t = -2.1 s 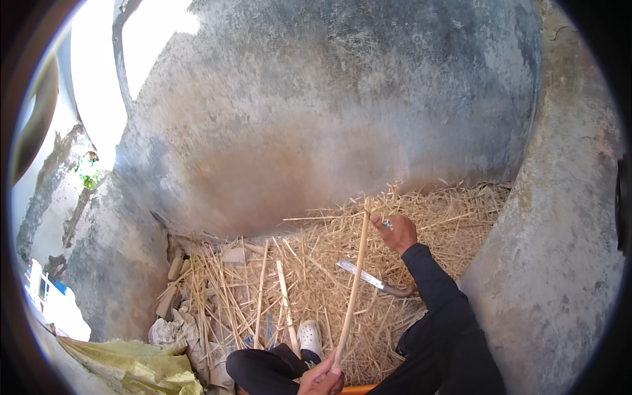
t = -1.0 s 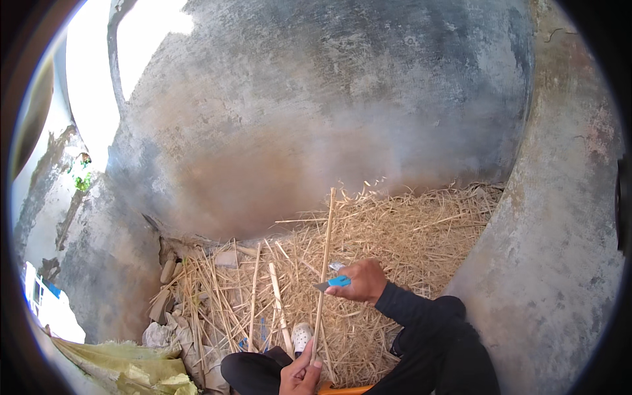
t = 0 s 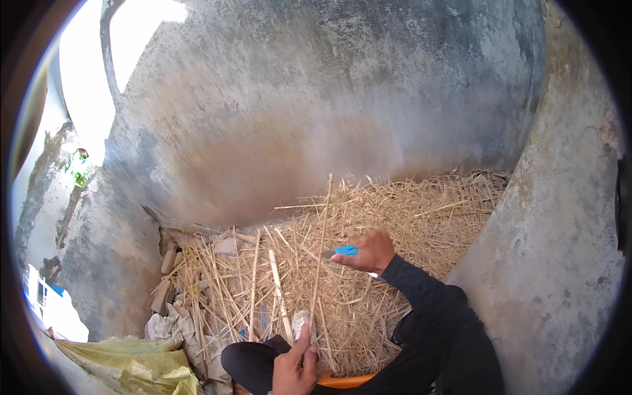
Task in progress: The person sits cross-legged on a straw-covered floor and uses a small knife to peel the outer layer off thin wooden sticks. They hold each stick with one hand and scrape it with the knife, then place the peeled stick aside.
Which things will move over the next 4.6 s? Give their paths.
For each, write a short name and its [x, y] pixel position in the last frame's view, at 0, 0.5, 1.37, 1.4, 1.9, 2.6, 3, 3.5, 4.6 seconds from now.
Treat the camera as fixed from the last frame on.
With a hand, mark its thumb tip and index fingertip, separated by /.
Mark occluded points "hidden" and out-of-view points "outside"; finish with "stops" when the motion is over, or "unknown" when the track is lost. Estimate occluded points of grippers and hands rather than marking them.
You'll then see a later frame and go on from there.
long thin wooden stick: [318, 272] [324, 279] [312, 272] [314, 272] [331, 276] [320, 276] [338, 274] [318, 272] [322, 272]
small blue-handled knife: [342, 251] [350, 231] [332, 270] [329, 282] [350, 235] [333, 271] [361, 221] [354, 240] [332, 275]
left hand: [315, 351]/[313, 333] [317, 359]/[311, 336] [311, 347]/[309, 326] [309, 347]/[307, 325] [323, 357]/[323, 340] [317, 355]/[316, 343] [329, 360]/[324, 341] [314, 346]/[307, 324] [319, 349]/[317, 331]
right hand: [333, 261]/[359, 257] [338, 239]/[365, 234] [327, 282]/[351, 273] [322, 294]/[345, 281] [339, 243]/[364, 246] [325, 280]/[346, 268] [349, 228]/[372, 228] [342, 249]/[366, 250] [325, 279]/[347, 269]

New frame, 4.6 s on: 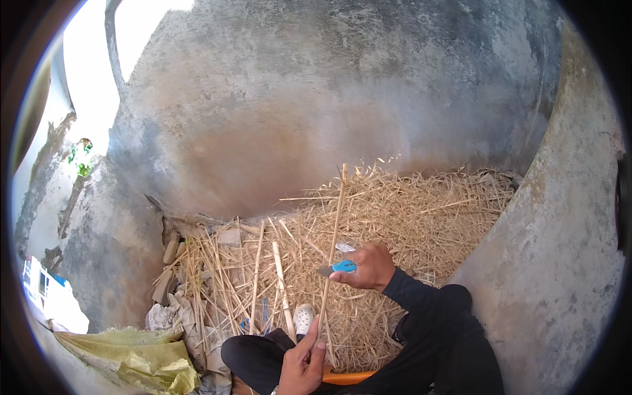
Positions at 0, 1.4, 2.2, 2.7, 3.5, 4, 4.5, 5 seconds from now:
long thin wooden stick: [330, 265] [336, 274] [326, 274] [346, 278] [338, 278] [335, 276] [344, 282] [215, 188]
small blue-handled knife: [340, 268] [351, 238] [339, 265] [380, 202] [365, 222] [364, 218] [380, 198] [367, 226]
left hand: [324, 344]/[322, 326] [326, 358]/[327, 346] [315, 340]/[320, 319] [330, 357]/[334, 338] [316, 351]/[326, 341] [312, 346]/[326, 330] [322, 358]/[336, 344] [226, 201]/[228, 186]
right hand: [333, 272]/[355, 263] [341, 241]/[365, 246] [331, 278]/[355, 268] [362, 213]/[386, 227] [355, 227]/[376, 235] [354, 223]/[376, 231] [369, 200]/[389, 215] [355, 230]/[374, 238]

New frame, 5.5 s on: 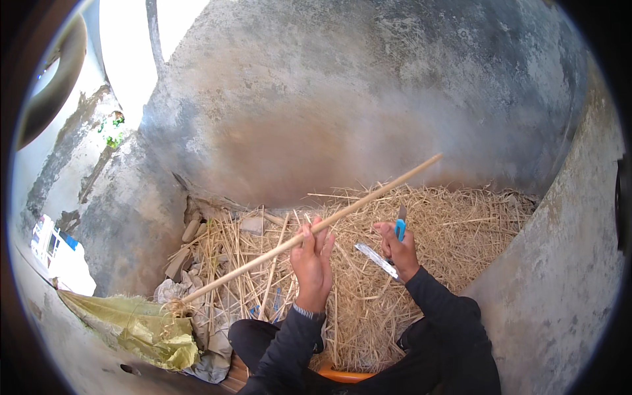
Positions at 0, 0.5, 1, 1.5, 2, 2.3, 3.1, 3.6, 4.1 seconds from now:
long thin wooden stick: [310, 232] [361, 255] [371, 265] [352, 247] [346, 264] [343, 270] [338, 267] [359, 276] [368, 289]
small blue-handled knife: [400, 227] [414, 216] [400, 221] [359, 268] [362, 261] [357, 263] [358, 260] [391, 223] [420, 201]
left hand: [306, 231]/[310, 226] [345, 310]/[344, 300] [353, 302]/[365, 299] [342, 289]/[346, 289] [338, 308]/[342, 304] [334, 322]/[338, 314] [325, 328]/[326, 314] [329, 360]/[335, 355] [328, 371]/[335, 359]
right hand: [385, 226]/[376, 229] [401, 211]/[391, 227] [387, 223]/[381, 241] [348, 278]/[377, 268] [349, 271]/[376, 269] [350, 266]/[375, 266] [347, 268]/[373, 267] [379, 226]/[403, 238] [407, 199]/[428, 215]

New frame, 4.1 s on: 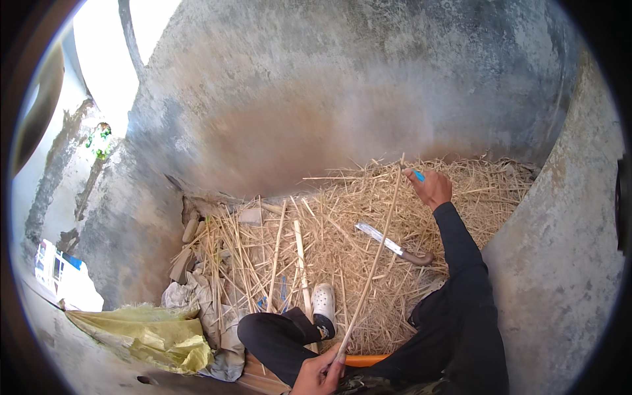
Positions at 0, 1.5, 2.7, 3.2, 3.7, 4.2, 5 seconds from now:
long thin wooden stick: [373, 269] [342, 249] [349, 251] [356, 259] [347, 250] [348, 251] [378, 264]
small blue-handled knife: [417, 175] [363, 246] [364, 241] [381, 216] [352, 271] [372, 223] [415, 172]
left hand: [342, 358]/[347, 345] [339, 308]/[341, 295] [345, 309]/[344, 293] [345, 326]/[346, 309] [339, 313]/[338, 294] [339, 321]/[337, 302] [346, 358]/[350, 345]
right hand: [404, 173]/[427, 188] [352, 259]/[379, 241] [352, 255]/[379, 240] [367, 223]/[393, 228] [346, 275]/[373, 264] [357, 238]/[384, 232] [403, 176]/[425, 186]

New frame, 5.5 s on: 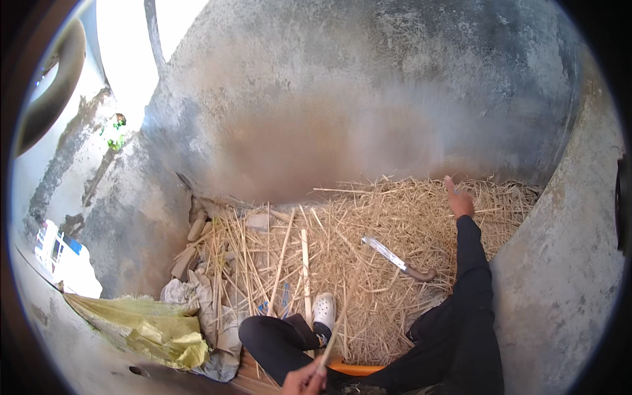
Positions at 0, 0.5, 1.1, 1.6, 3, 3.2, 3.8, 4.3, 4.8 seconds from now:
long thin wooden stick: [363, 276] [350, 265] [354, 268] [383, 269] [343, 259] [353, 257] [355, 262] [371, 262] [392, 269]
small blue-handled knife: [451, 189] [360, 284] [367, 264] [410, 208] [372, 262] [370, 258] [369, 259] [396, 226] [427, 194]
left hand: [324, 369]/[331, 364] [339, 314]/[345, 300] [342, 327]/[348, 312] [358, 341]/[365, 326] [326, 313]/[337, 303] [341, 311]/[347, 297] [342, 326]/[341, 309] [352, 341]/[352, 323] [354, 360]/[360, 345]
right hand: [448, 182]/[455, 206] [354, 290]/[378, 281] [357, 271]/[381, 268] [397, 215]/[419, 228] [361, 270]/[382, 268] [359, 269]/[382, 265] [357, 275]/[381, 266] [385, 231]/[406, 238] [414, 194]/[432, 208]

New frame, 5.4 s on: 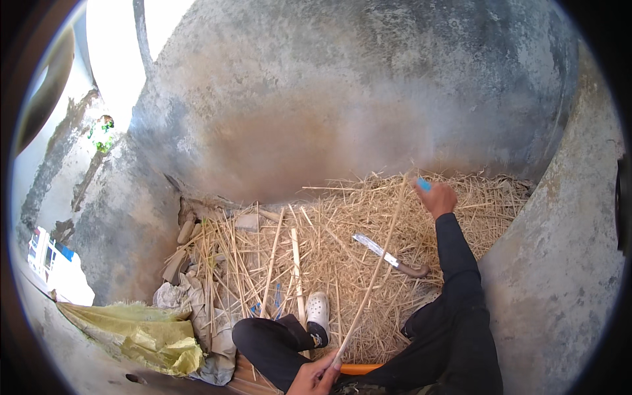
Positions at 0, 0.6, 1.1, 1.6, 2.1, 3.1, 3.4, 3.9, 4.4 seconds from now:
long thin wooden stick: [376, 272] [329, 261] [351, 261] [368, 268] [351, 269] [393, 276] [331, 258] [347, 247] [347, 258]
small blue-handled knife: [423, 184] [354, 278] [370, 248] [394, 216] [364, 256] [444, 184] [378, 214] [363, 260] [365, 251]
left hand: [337, 369]/[344, 356] [315, 314]/[326, 303] [340, 322]/[343, 306] [349, 336]/[351, 321] [341, 341]/[341, 325] [345, 373]/[353, 366] [318, 312]/[330, 306] [329, 301]/[346, 300] [327, 306]/[340, 308]
right hand: [419, 183]/[437, 192] [346, 285]/[366, 277] [357, 259]/[379, 256] [377, 227]/[391, 236] [363, 252]/[374, 253] [430, 173]/[438, 192] [363, 215]/[382, 230] [356, 268]/[377, 260] [352, 267]/[373, 262]

